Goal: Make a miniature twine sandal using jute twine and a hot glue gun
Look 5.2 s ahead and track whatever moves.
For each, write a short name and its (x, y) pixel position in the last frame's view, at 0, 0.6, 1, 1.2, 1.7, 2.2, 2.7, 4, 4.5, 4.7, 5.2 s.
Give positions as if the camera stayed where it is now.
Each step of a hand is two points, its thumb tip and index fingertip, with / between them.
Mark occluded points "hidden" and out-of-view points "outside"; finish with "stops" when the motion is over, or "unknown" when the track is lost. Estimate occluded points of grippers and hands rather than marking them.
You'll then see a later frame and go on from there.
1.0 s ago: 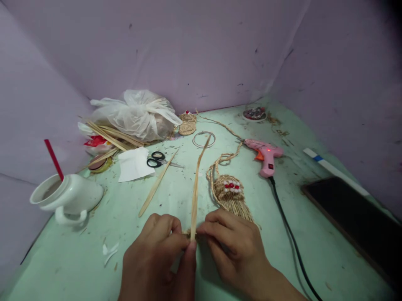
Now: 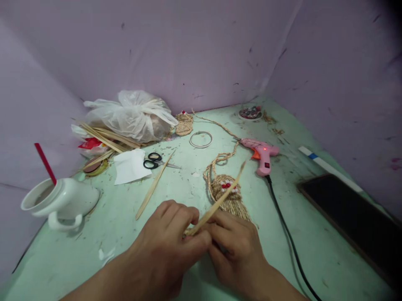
coiled jute sandal sole: (188, 234) (190, 236) (188, 237) (189, 236) (182, 234) (182, 232) (184, 230) (173, 236) (172, 239) (172, 237) (169, 230)
long flat dried fiber strip: (196, 204) (178, 200) (169, 202) (168, 202) (167, 202) (165, 203) (180, 234) (178, 234) (176, 237) (177, 233) (175, 220)
right hand: (208, 235)/(196, 238) (208, 232)/(194, 235) (206, 231)/(194, 234) (206, 232)/(196, 235) (192, 232)/(185, 232) (187, 232)/(184, 238) (187, 229)/(185, 236) (201, 215)/(188, 207) (206, 219)/(188, 216) (204, 217)/(187, 214) (200, 206)/(193, 209)

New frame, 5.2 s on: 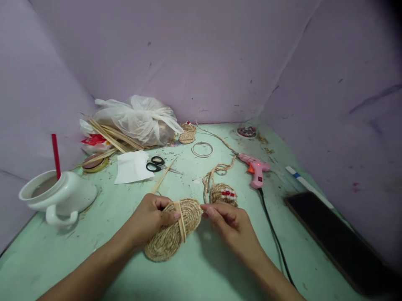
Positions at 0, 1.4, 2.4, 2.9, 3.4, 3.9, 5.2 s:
coiled jute sandal sole: (175, 229) (179, 231) (181, 233) (182, 234) (184, 237) (188, 241) (198, 236)
long flat dried fiber strip: (181, 221) (185, 215) (187, 217) (189, 218) (190, 221) (194, 227) (179, 216)
left hand: (188, 217)/(178, 222) (190, 210)/(184, 216) (189, 214)/(185, 211) (179, 202)/(177, 211) (180, 202)/(175, 221) (181, 224)/(188, 225) (176, 215)/(176, 222)
right hand: (205, 209)/(196, 212) (205, 214)/(195, 201) (198, 209)/(199, 206) (197, 210)/(200, 207) unknown

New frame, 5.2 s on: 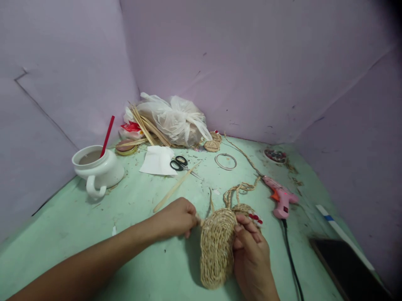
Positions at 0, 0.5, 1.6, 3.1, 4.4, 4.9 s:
coiled jute sandal sole: (217, 247) (218, 217) (199, 265) (195, 228) (179, 214) (188, 223)
long flat dried fiber strip: (199, 220) (208, 183) (209, 222) (185, 189) (178, 192) (162, 181)
left hand: (196, 218)/(195, 225) (206, 216)/(203, 218) (190, 243)/(186, 242) (198, 218)/(196, 205) (182, 192)/(181, 195) (196, 200)/(193, 204)
right hand: (235, 222)/(237, 218) (248, 236)/(250, 232) (207, 212)/(207, 223) (213, 212)/(209, 201) (279, 234)/(280, 234) (271, 208)/(277, 221)

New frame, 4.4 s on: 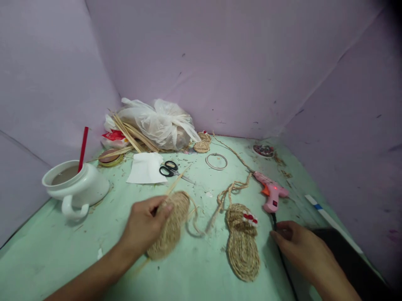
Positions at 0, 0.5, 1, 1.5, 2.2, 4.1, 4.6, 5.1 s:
coiled jute sandal sole: (169, 226) (178, 237) (184, 242) (186, 233) (186, 263) (196, 260) stops
long flat dried fiber strip: (165, 203) (142, 195) (156, 201) (181, 195) (176, 206) stops
pink hot glue gun: (273, 189) (272, 188) (273, 188) (252, 220) (226, 194) hidden hidden (281, 240)
left hand: (171, 202)/(171, 204) (184, 210)/(182, 214) (194, 228)/(193, 227) (188, 220)/(189, 226) (200, 241)/(200, 248) (193, 245)/(195, 258) (193, 242)/(193, 256) (192, 242)/(193, 253)
right hand: (273, 231)/(275, 229) (263, 205)/(271, 217) (268, 193)/(272, 200) (238, 266)/(222, 226) (216, 227)/(205, 204) unknown

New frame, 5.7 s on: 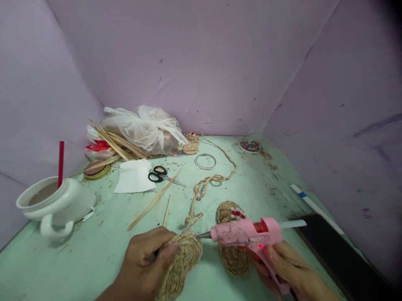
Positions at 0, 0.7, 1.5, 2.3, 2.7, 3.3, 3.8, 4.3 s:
pink hot glue gun: (252, 237) (255, 237) (254, 238) (259, 235) (257, 237) (259, 238) (276, 185) (250, 177)
left hand: (176, 245)/(179, 257) (173, 239)/(174, 253) (174, 237)/(177, 253) (180, 238)/(182, 242) (178, 238)/(180, 242) (179, 234)/(181, 238) (180, 236)/(182, 242) (181, 240)/(181, 253)
right hand: (261, 244)/(260, 270) (264, 243)/(264, 271) (264, 248)/(263, 271) (265, 244)/(249, 265) (263, 246)/(249, 271) (264, 247)/(256, 274) (269, 184)/(264, 193) (237, 186)/(228, 180)

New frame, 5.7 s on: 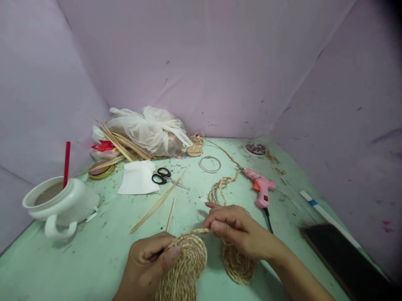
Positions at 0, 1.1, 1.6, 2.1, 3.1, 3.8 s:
coiled jute sandal sole: (182, 268) (181, 264) (180, 262) (180, 262) (197, 270) (191, 273)
left hand: (180, 246)/(180, 266) (180, 244)/(183, 252) (177, 240)/(181, 243) (179, 237)/(184, 237) (196, 281)/(193, 234) (183, 250)/(179, 232)
right hand: (208, 225)/(203, 238) (214, 237)/(200, 241) (209, 237)/(199, 246) (204, 242)/(197, 242) (209, 243)/(187, 214) (199, 240)/(197, 229)

